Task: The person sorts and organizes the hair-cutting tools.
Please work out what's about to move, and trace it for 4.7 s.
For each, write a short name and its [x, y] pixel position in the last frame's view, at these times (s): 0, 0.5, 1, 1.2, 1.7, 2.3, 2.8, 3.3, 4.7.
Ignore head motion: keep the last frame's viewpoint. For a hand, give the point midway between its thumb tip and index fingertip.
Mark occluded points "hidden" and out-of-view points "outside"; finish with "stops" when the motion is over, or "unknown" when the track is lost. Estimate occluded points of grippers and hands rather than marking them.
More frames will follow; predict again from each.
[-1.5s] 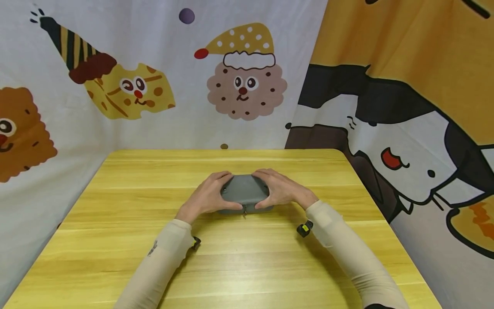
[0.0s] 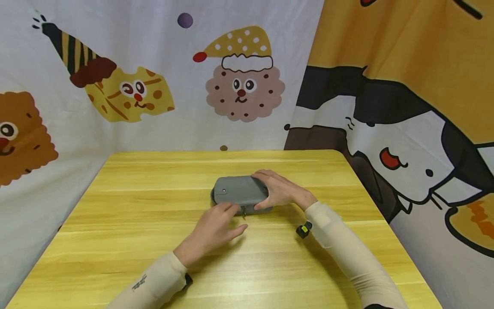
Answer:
left hand: [244, 221] [247, 222] [241, 217] [240, 218] [238, 214] [231, 217] [218, 216] [211, 217] [209, 189]

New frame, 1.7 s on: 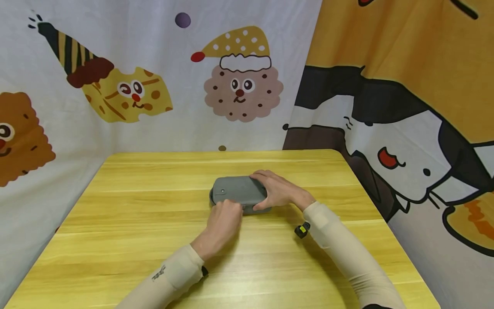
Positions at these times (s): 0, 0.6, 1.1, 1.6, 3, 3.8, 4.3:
left hand: [237, 214] [230, 217] [216, 216] [209, 217] [208, 189] [218, 177] [222, 177]

